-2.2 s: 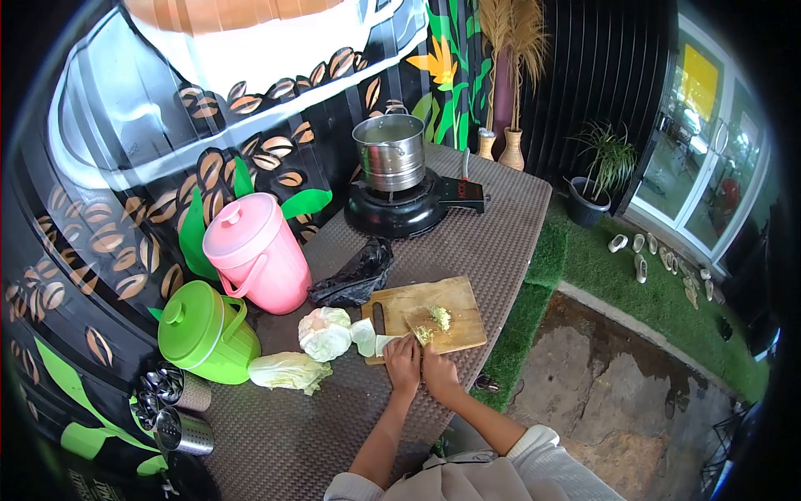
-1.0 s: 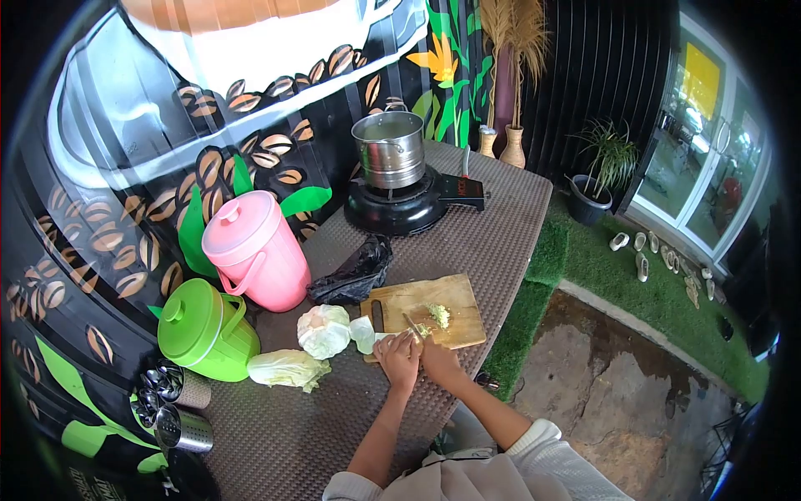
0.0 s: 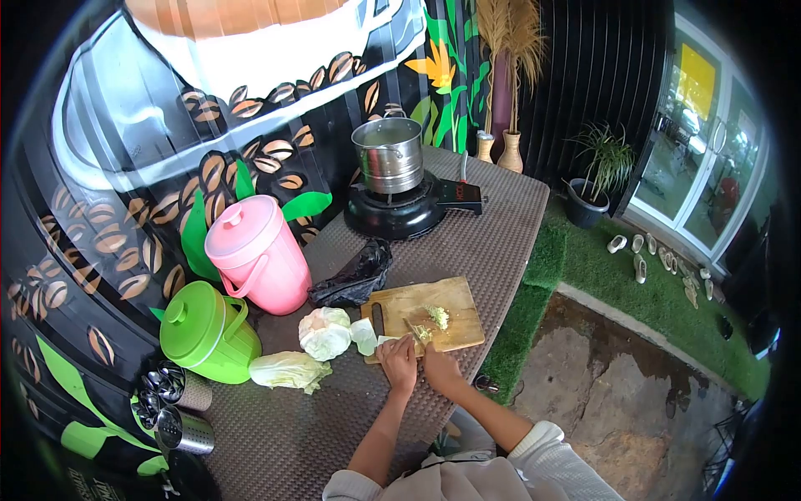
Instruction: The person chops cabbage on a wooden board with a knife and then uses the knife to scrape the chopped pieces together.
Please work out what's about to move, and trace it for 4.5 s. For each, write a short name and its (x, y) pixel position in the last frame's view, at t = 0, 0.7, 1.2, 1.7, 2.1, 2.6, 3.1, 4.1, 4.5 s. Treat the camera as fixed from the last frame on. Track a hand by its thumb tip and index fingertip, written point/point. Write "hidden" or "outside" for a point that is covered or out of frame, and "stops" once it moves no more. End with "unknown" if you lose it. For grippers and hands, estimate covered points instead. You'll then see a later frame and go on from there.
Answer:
kitchen knife: (416, 334) (428, 341) (432, 332) (429, 332) (427, 328) (422, 329) stops
cabbage leaf piece: (386, 341) (395, 340) (411, 331) (400, 334) (395, 339) stops
left hand: (413, 342)/(410, 336) (411, 337)/(408, 330) (418, 327)/(413, 323) (417, 340)/(419, 330) stops

